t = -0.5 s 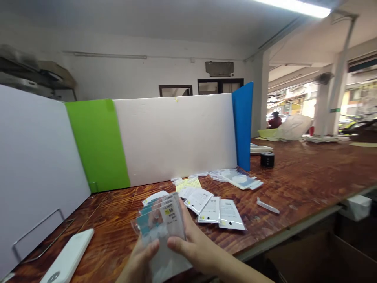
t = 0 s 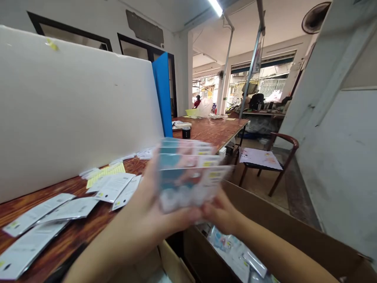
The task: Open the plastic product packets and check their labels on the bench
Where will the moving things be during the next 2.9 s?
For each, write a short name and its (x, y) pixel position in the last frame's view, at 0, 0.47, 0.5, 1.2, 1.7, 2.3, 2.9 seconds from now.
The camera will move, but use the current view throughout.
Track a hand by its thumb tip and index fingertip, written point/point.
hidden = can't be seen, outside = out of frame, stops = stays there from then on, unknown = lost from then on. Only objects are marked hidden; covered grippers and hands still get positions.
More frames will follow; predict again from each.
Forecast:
stack of clear packets with teal labels: (188, 179) (233, 234) (235, 236) hidden hidden hidden hidden
bunch of clear packets with white backs: (130, 193) (130, 193) (130, 193) (130, 193) (127, 206) (125, 182) (112, 204)
left hand: (195, 207)/(173, 149) (140, 208)/(133, 196) (133, 206)/(124, 196) (94, 223)/(90, 200) (110, 217)/(109, 209) (109, 219)/(108, 209) (97, 209)/(95, 205)

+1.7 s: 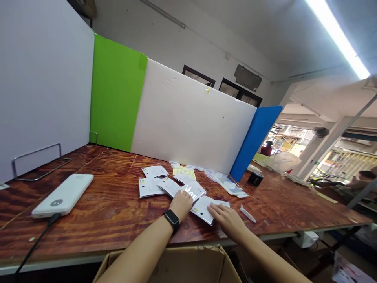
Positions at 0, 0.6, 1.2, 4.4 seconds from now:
bunch of clear packets with white backs: (209, 209) (219, 191) (201, 199) (183, 184)
left hand: (193, 206)/(192, 200) (192, 207)/(192, 199) (191, 195)/(188, 191) (179, 169)/(181, 173)
right hand: (219, 212)/(206, 209) (235, 200)/(221, 190) (209, 211)/(199, 197) (188, 195)/(187, 177)

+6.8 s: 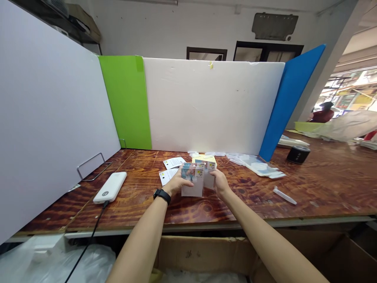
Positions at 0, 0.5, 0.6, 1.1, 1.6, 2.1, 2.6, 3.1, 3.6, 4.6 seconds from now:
bunch of clear packets with white backs: (193, 180) (191, 180) (183, 174) (165, 170) (173, 172) (180, 175) (169, 175) (162, 173) (163, 172) (171, 171)
clear packet with white card: (167, 176) (167, 176) (167, 176) (181, 170) (194, 165) (190, 171) hidden hidden hidden hidden
clear packet with white card: (174, 163) (174, 163) (174, 163) (174, 163) (174, 163) (174, 163) (174, 163) (174, 163) (181, 157) (183, 162)
left hand: (194, 172)/(195, 166) (189, 167)/(191, 165) (180, 164)/(183, 163) (156, 162)/(159, 161) (165, 161)/(170, 161) (173, 162)/(179, 162) (162, 164)/(165, 165) (154, 163)/(157, 162) (151, 164)/(155, 162) (157, 161)/(162, 159)
right hand: (204, 167)/(203, 166) (196, 170)/(194, 168) (194, 174)/(193, 171) (177, 185)/(176, 180) (198, 166)/(199, 164) (193, 168)/(191, 167) (180, 175)/(180, 173) (175, 171)/(174, 165) (185, 160)/(185, 157) (192, 166)/(192, 162)

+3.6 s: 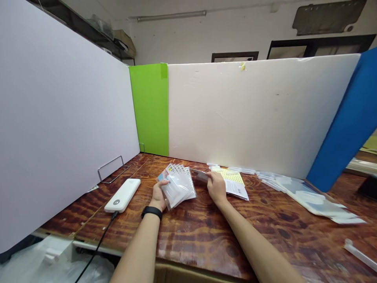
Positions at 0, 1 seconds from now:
bunch of clear packets with white backs: (178, 186) (187, 186)
clear packet with white card: (201, 176) (204, 185)
left hand: (166, 174)/(171, 173) (173, 172)/(178, 170)
right hand: (204, 174)/(205, 170) (213, 183)/(213, 177)

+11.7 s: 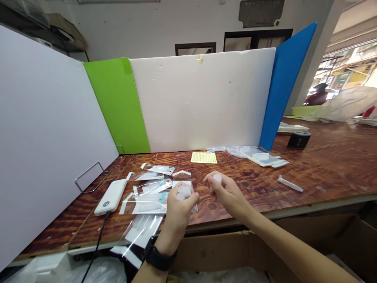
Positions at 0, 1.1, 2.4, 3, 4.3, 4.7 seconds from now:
yellow sticker sheet: (204, 158) (204, 158) (224, 186) (235, 198) (206, 188) (201, 191)
bunch of small translucent tubes: (184, 193) (200, 196) (197, 192) (192, 194) (197, 196) (196, 200)
left hand: (200, 191)/(194, 195) (207, 195)/(209, 187) (205, 194)/(202, 194) (203, 200)/(198, 198) (211, 197)/(206, 196) (209, 198)/(205, 198)
right hand: (206, 177)/(203, 184) (196, 184)/(192, 189) (223, 203)/(220, 187) (242, 216)/(228, 202) (218, 196)/(211, 196) (215, 197)/(208, 200)

